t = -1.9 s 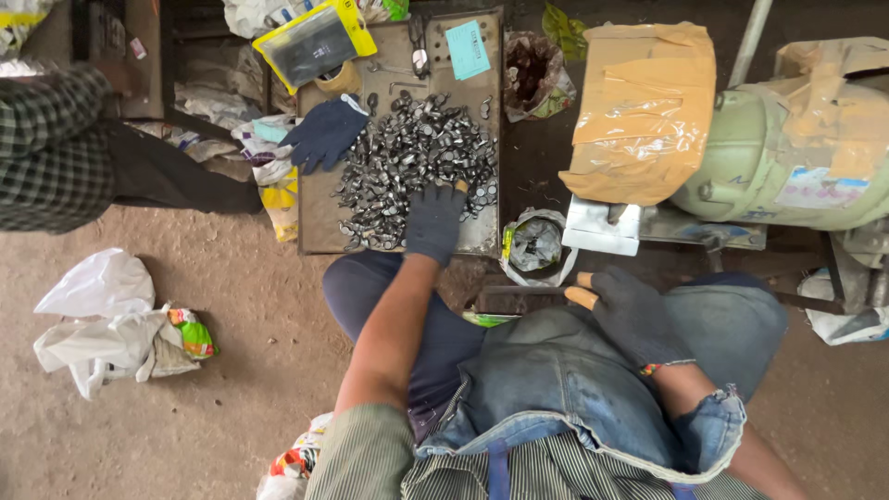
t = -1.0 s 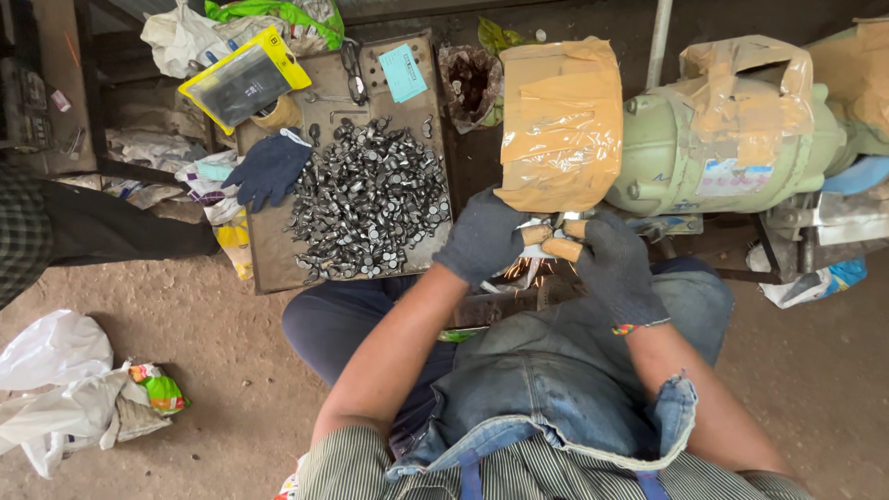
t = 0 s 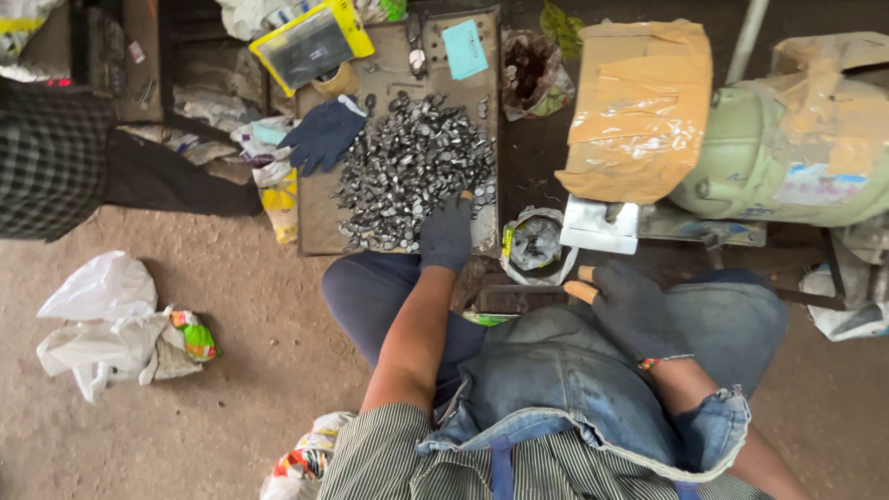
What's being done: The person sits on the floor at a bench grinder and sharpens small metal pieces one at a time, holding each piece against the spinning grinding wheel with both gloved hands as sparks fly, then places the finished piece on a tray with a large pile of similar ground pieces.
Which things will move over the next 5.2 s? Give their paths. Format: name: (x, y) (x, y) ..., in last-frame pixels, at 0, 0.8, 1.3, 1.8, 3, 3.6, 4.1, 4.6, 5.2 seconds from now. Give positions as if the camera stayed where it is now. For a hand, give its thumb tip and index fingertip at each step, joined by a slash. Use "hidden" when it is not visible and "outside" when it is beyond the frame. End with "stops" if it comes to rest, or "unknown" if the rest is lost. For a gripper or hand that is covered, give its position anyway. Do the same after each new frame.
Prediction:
small metal piece: hidden hidden (591, 260) (605, 216) hidden hidden hidden hidden hidden
left hand: (465, 209)/(465, 186) (491, 227)/(476, 193) (596, 280)/(598, 231) (593, 230)/(589, 211) (542, 274)/(541, 226) (593, 226)/(593, 204) (584, 250)/(587, 231) (491, 210)/(502, 184) (566, 264)/(559, 227)
right hand: (570, 296)/(580, 280) (572, 302)/(582, 273) (592, 300)/(594, 267) (600, 240)/(617, 222) (568, 318)/(575, 271) (599, 241)/(617, 223) (600, 259)/(609, 241) (567, 296)/(575, 281) (595, 276)/(612, 252)

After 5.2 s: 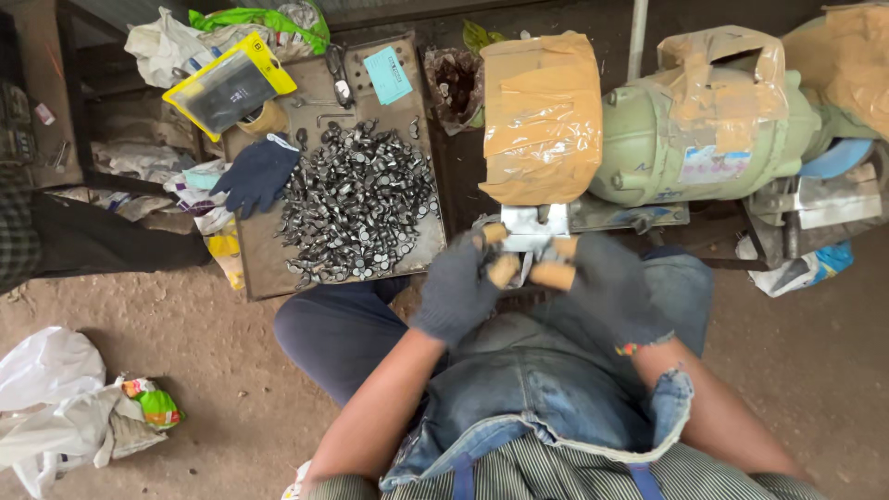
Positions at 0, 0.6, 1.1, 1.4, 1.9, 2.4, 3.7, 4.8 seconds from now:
small metal piece: (517, 250) (541, 221) (540, 234) hidden hidden hidden hidden hidden
left hand: (511, 269)/(500, 234) (528, 234)/(526, 216) (524, 256)/(526, 239) (450, 264)/(453, 248) (427, 234)/(426, 223) (528, 234)/(522, 210) (427, 223)/(428, 201) (525, 234)/(521, 215)
right hand: (540, 276)/(552, 250) (538, 242)/(543, 216) (538, 261)/(557, 239) (529, 294)/(533, 276) (517, 304)/(525, 285) (539, 244)/(556, 224) (523, 303)/(531, 287) (540, 242)/(545, 218)

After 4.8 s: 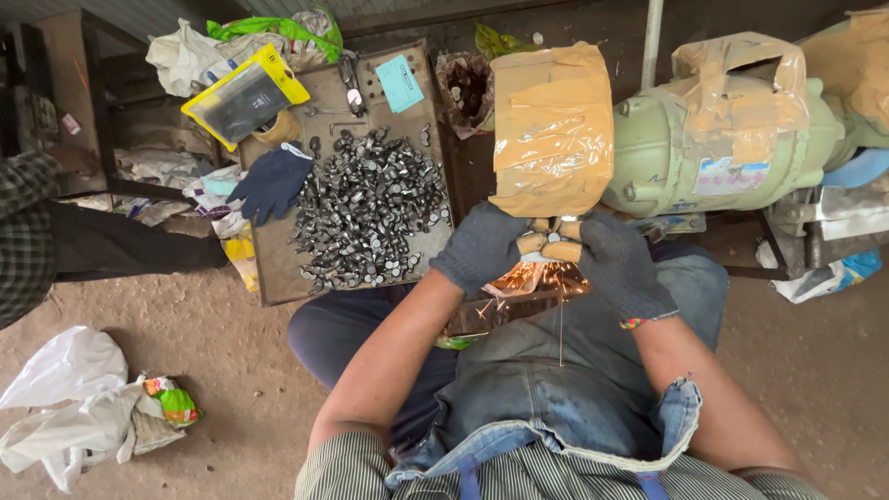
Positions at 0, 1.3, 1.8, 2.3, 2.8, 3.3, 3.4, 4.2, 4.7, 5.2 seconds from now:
small metal piece: hidden (563, 251) (554, 232) (556, 275) hidden hidden hidden hidden hidden hidden
small metal piece: hidden hidden hidden hidden hidden (558, 240) (558, 232) (554, 234) (555, 286) hidden
left hand: (536, 242)/(532, 223) (527, 248)/(515, 220) (539, 244)/(535, 228) (530, 293)/(540, 271) (422, 230)/(416, 212) (533, 269)/(536, 253) (523, 266)/(530, 250) (540, 243)/(538, 223) (533, 304)/(540, 278) (418, 249)/(413, 235)
right hand: (552, 250)/(556, 226) (548, 275)/(561, 243) (553, 255)/(552, 228) (556, 291)/(570, 276) (537, 308)/(544, 289) (562, 265)/(567, 245) (556, 258)/(567, 228) (553, 254)/(561, 229) (557, 297)/(564, 273) (540, 308)/(546, 289)

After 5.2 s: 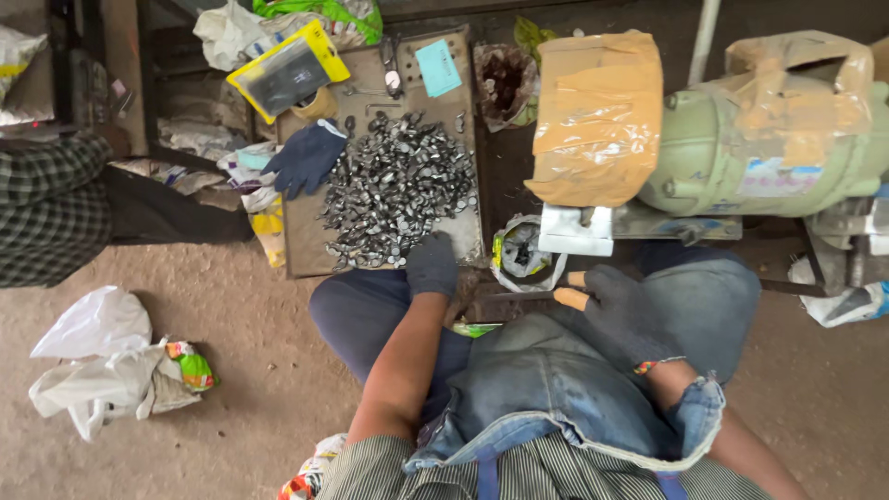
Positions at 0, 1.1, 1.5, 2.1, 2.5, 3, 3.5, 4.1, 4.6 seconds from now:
small metal piece: hidden (580, 228) (562, 286) hidden hidden hidden hidden hidden hidden
left hand: (443, 235)/(439, 221) (561, 233)/(566, 215) (545, 302)/(552, 280) (509, 266)/(505, 244) (565, 238)/(561, 210) (557, 238)/(565, 219) (420, 227)/(408, 204) (557, 289)/(578, 267) (554, 256)/(555, 237)
right hand: (562, 302)/(569, 284) (583, 239)/(591, 222) (566, 299)/(577, 276) (553, 306)/(553, 277) (582, 250)/(599, 231) (583, 242)/(592, 224) (566, 303)/(561, 287) (582, 266)/(584, 244) (587, 259)/(597, 227)

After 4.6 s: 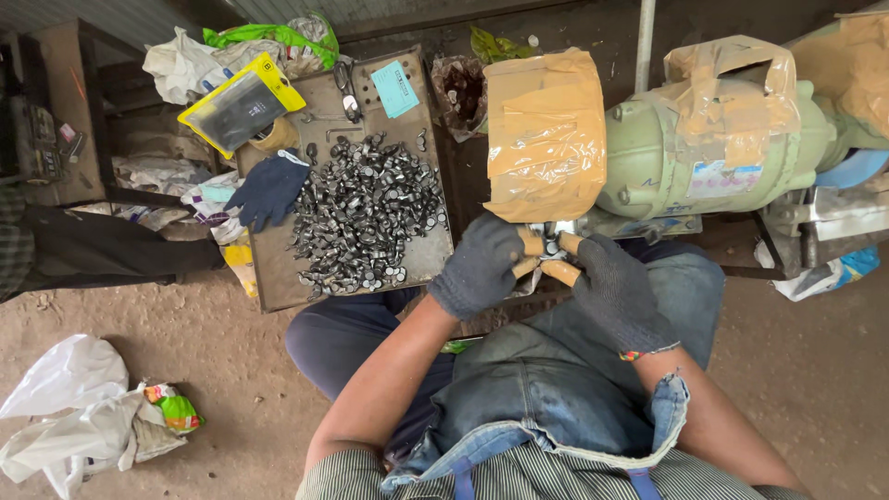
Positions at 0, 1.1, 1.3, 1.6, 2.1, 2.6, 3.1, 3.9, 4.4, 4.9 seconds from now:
small metal piece: (551, 246) (551, 285) hidden hidden hidden hidden hidden hidden hidden hidden
handful of small metal pieces: hidden hidden hidden hidden hidden hidden (341, 259) (544, 376) (522, 400) hidden
left hand: (526, 267)/(524, 248) (532, 297)/(534, 277) (455, 272)/(435, 261) (402, 233)/(357, 217) (423, 216)/(378, 177) (409, 189)/(394, 186) (368, 216)/(388, 221) (505, 275)/(551, 286) (504, 299)/(555, 321) (517, 272)/(505, 264)
right hand: (557, 267)/(563, 235) (562, 300)/(561, 277) (545, 313)/(545, 295) (541, 315)/(539, 299) (540, 323)/(549, 307) (537, 318)/(548, 307) (492, 314)/(500, 292) (544, 345)/(532, 315) (541, 345)/(529, 334) (565, 272)/(576, 254)

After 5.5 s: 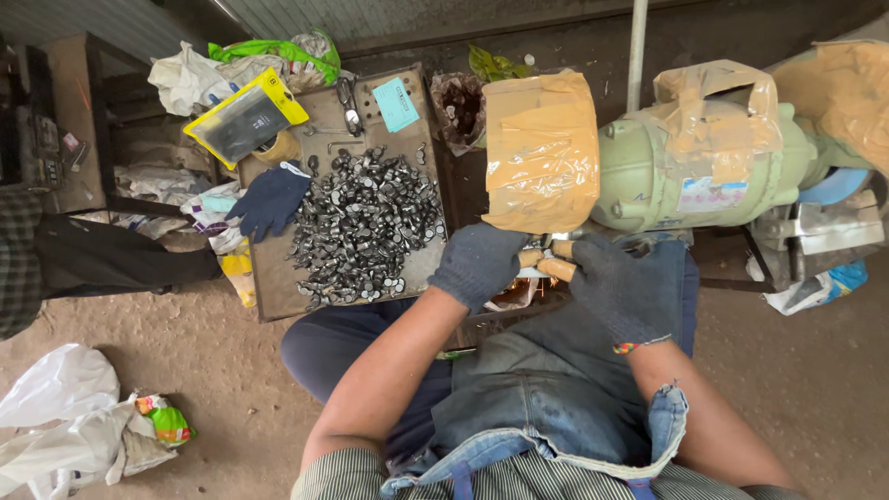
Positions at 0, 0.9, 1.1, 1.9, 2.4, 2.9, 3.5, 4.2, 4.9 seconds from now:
small metal piece: hidden hidden hidden (552, 254) (546, 251) (537, 286) hidden hidden hidden
left hand: (534, 255)/(522, 244) (467, 303)/(503, 301) (496, 311)/(524, 333) (533, 270)/(515, 248) (533, 259)/(529, 238) (525, 289)/(516, 276) (486, 306)/(501, 298) (533, 271)/(525, 254) (523, 262)/(519, 245)
right hand: (552, 269)/(556, 247) (518, 336)/(515, 306) (514, 341)/(501, 317) (549, 275)/(564, 250) (550, 269)/(553, 248) (542, 304)/(552, 288) (510, 348)/(503, 311) (550, 287)/(553, 263) (550, 266)/(552, 246)

